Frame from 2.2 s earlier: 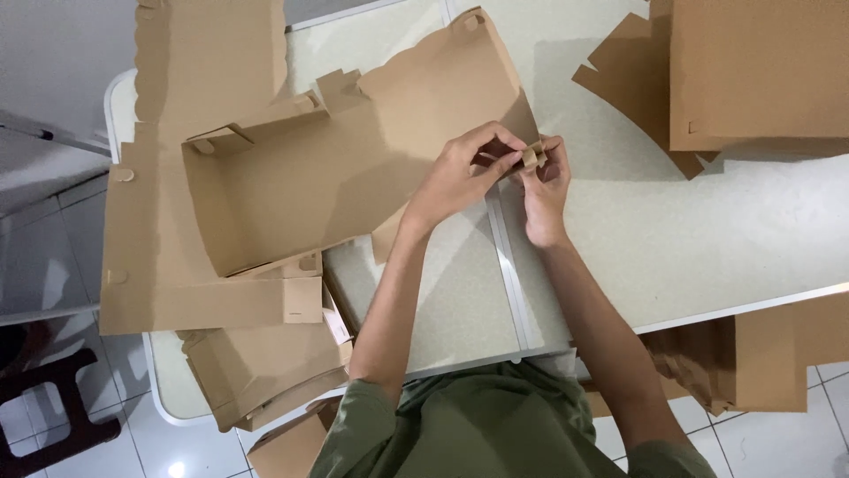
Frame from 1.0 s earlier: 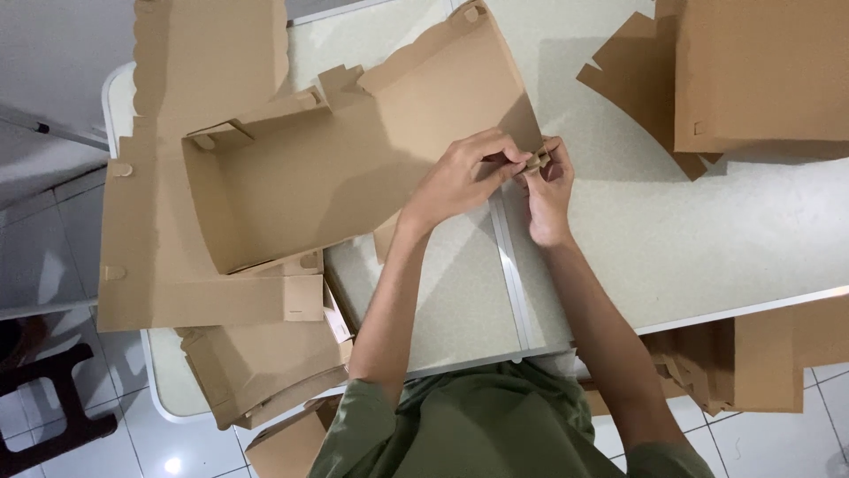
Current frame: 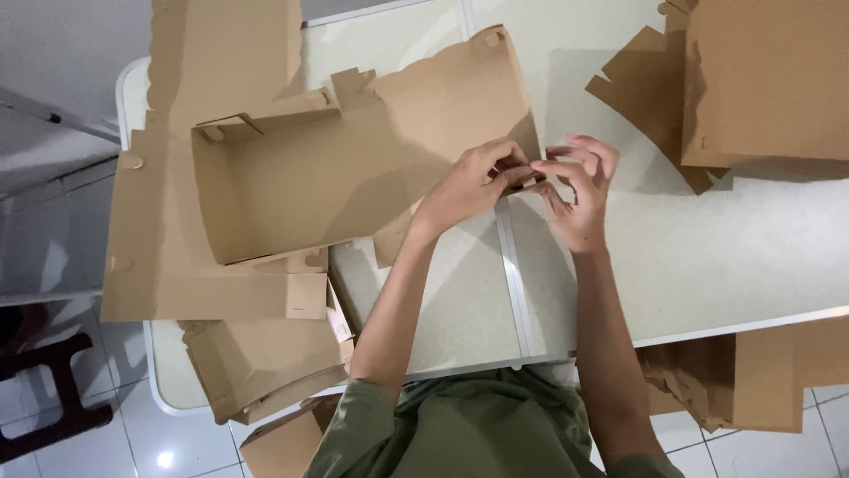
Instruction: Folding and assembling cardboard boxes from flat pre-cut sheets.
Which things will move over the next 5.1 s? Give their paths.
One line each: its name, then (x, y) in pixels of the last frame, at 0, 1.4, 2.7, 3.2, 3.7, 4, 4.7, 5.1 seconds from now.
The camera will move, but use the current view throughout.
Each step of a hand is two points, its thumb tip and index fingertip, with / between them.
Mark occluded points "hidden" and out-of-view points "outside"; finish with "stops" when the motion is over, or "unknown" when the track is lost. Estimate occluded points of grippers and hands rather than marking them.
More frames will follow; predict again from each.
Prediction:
left hand: (529, 169)/(528, 175) (502, 183)/(510, 192) (516, 191)/(509, 188) (520, 194)/(522, 185) (521, 192)/(518, 185) (529, 192)/(529, 187) (543, 170)/(540, 177) (551, 183)/(548, 181)
right hand: (528, 181)/(537, 163) (522, 202)/(535, 195) (523, 180)/(538, 177) (528, 181)/(546, 175) (531, 177)/(542, 176) (532, 177)/(547, 179) (552, 169)/(555, 140) (556, 176)/(560, 142)

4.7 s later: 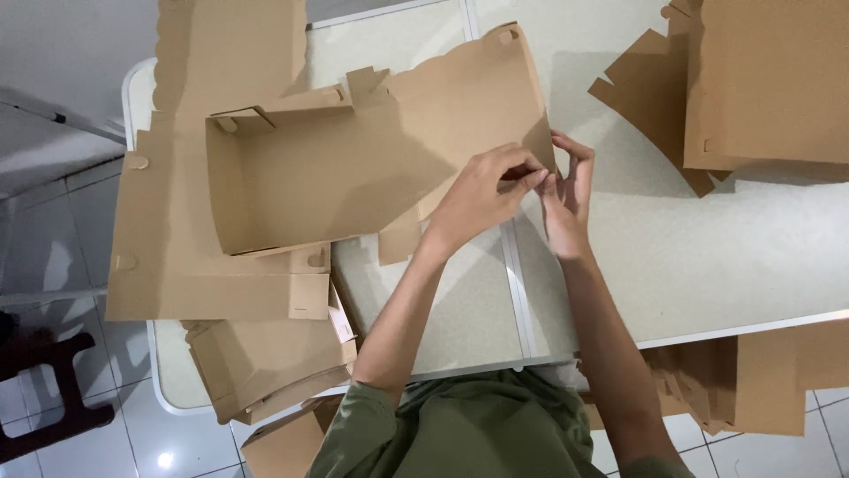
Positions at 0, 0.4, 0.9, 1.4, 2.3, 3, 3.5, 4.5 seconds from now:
brown cardboard box with hinged scalloped lid: (385, 154) (388, 154) (393, 153) (425, 160) (470, 132) (494, 150) (470, 192) (456, 165)
left hand: (546, 173)/(543, 180) (554, 186)/(550, 184) (552, 184)/(555, 178) (583, 195)/(581, 191) (424, 225)/(434, 207) (407, 211)/(360, 161) (392, 192)/(368, 154) (370, 166)/(382, 143)
right hand: (554, 172)/(557, 143) (558, 179)/(562, 145) (548, 179)/(565, 140) (533, 200)/(541, 159) (533, 182)/(514, 158) (581, 160)/(554, 145) (582, 143)/(539, 135) (528, 167)/(530, 130)

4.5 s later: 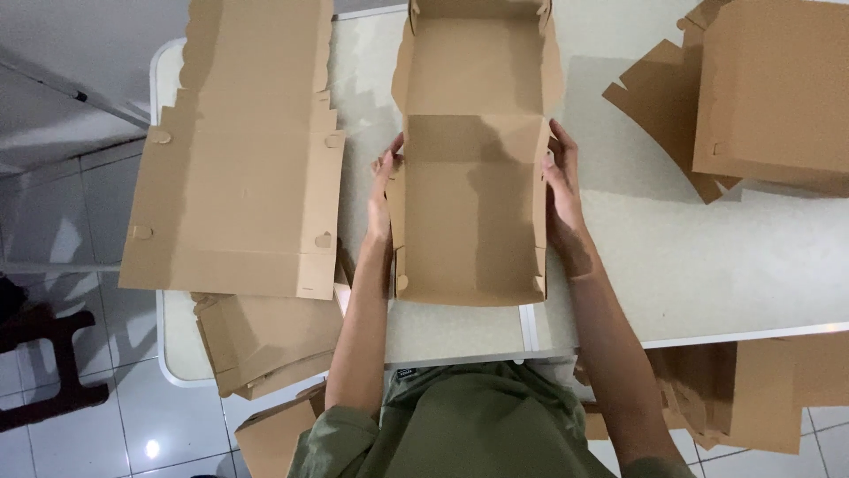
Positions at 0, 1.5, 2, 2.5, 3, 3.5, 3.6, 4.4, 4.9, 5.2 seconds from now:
brown cardboard box with hinged scalloped lid: (475, 157) (489, 169) (509, 234) (510, 229) (492, 207) (515, 199) (517, 193) (478, 250) (476, 255) (484, 260)
left hand: (391, 153)/(403, 133) (406, 142)/(405, 111) (375, 204)/(375, 169) (415, 266)/(422, 262) (407, 253)/(404, 254) (442, 259)/(444, 236) (452, 269)/(429, 227) (392, 296)/(394, 241) (394, 307)/(402, 249) (392, 300)/(408, 250)
right hand: (546, 160)/(549, 126) (577, 140)/(575, 145) (612, 203)/(584, 159) (585, 283)/(595, 229) (544, 260)/(575, 212) (565, 243)/(605, 200) (563, 249)/(618, 195) (538, 292)/(546, 213) (581, 287)/(574, 192) (556, 298)/(579, 201)

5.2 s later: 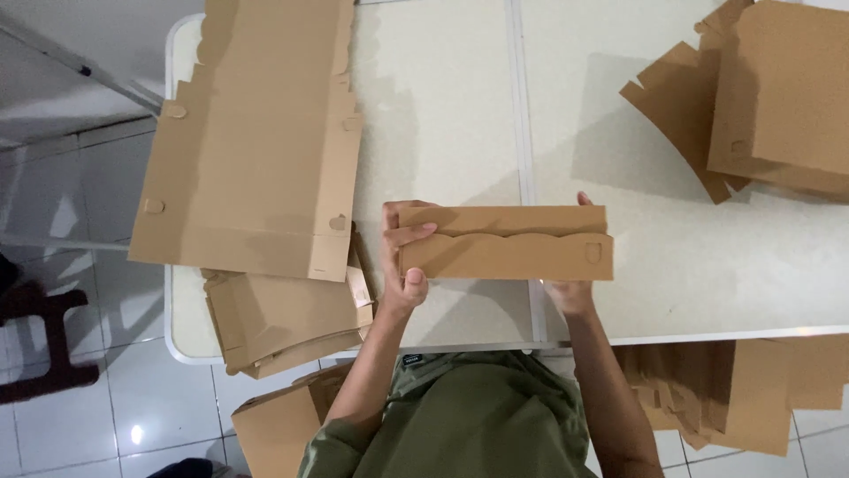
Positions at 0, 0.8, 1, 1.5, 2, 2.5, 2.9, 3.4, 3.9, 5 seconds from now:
brown cardboard box with hinged scalloped lid: (505, 243) (516, 240) (511, 237) (510, 234) (517, 254) (475, 214) (470, 192) (475, 186) (519, 158) (493, 150)
left hand: (417, 277)/(431, 230) (440, 287)/(415, 202) (441, 279)/(415, 195) (435, 289)/(419, 199) (456, 326)/(409, 186) (403, 246)/(382, 210) (380, 194)/(386, 157) (392, 201)/(380, 168) (413, 226)/(389, 188) (554, 159)/(550, 136)
right hand: (574, 284)/(599, 190) (487, 283)/(473, 198) (550, 273)/(551, 178) (525, 267)/(569, 190) (562, 299)/(548, 214) (516, 242)/(578, 149) (486, 284)/(490, 206) (502, 262)/(530, 201) (650, 183)/(599, 169) (564, 165)/(548, 125)

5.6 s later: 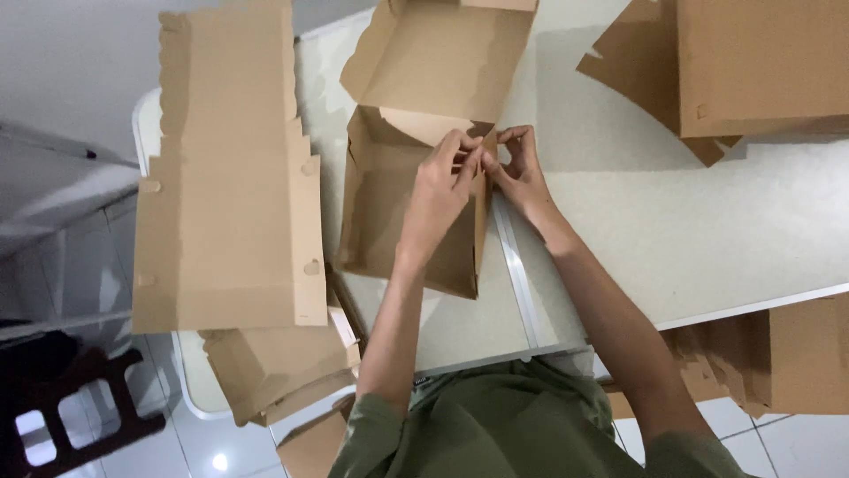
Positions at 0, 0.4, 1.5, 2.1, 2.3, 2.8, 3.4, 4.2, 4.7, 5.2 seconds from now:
brown cardboard box with hinged scalloped lid: (424, 159) (418, 151) (432, 164) (402, 162) (395, 169) (409, 168) (424, 161) (429, 143) (425, 130) (422, 119)
left hand: (477, 153)/(479, 151) (498, 122)/(493, 121) (437, 119)/(445, 93) (414, 117)/(414, 140) (407, 111)/(422, 131) (400, 114)/(426, 81) (425, 124)/(420, 153) (434, 123)/(447, 139) (479, 140)/(481, 135) (475, 138)/(480, 140)
right hand: (488, 155)/(501, 142) (475, 165)/(498, 152) (465, 118)/(471, 109) (440, 148)/(429, 80) (434, 149)/(418, 86) (434, 166)/(443, 66) (461, 165)/(471, 148) (488, 144)/(508, 140) (516, 112)/(525, 85) (504, 112)/(527, 128)

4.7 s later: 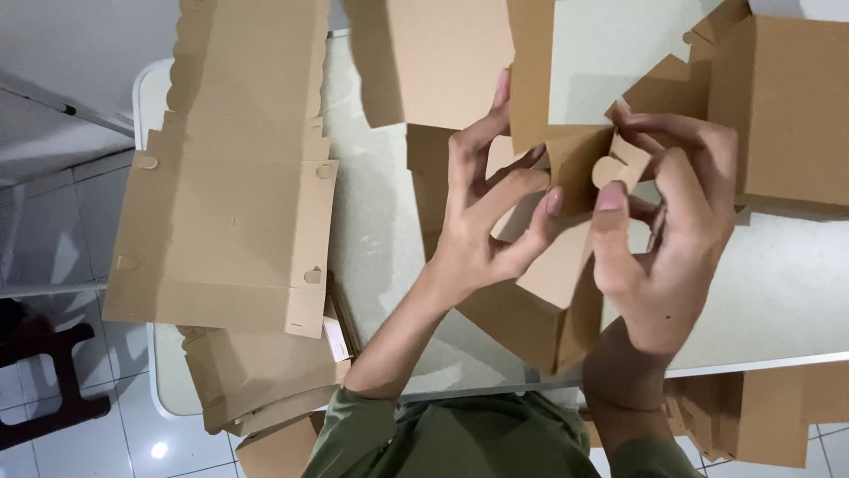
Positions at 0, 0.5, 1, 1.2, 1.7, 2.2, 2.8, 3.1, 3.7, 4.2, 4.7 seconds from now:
brown cardboard box with hinged scalloped lid: (497, 173) (495, 161) (488, 154) (485, 154) (476, 153) (440, 153) (445, 148) (448, 148) (429, 149) (453, 148) (470, 168)
left hand: (554, 193)/(554, 187) (551, 191)/(551, 192) (551, 196)/(545, 199) (555, 201)/(549, 200) (589, 234)/(557, 214) (569, 217)/(543, 205) (558, 216)/(522, 200) (533, 207)/(518, 207) (563, 222)/(533, 217) (558, 206)/(551, 218) (516, 192)/(512, 185)
right hand: (612, 179)/(610, 146) (589, 171)/(605, 190) (577, 171)/(599, 195) (581, 171)/(596, 189) (583, 183)/(595, 195) (583, 193)/(590, 171) (567, 189)/(576, 177) (559, 194)/(572, 192) (568, 186)/(587, 191) (582, 190)/(601, 200) (567, 184)/(562, 127)

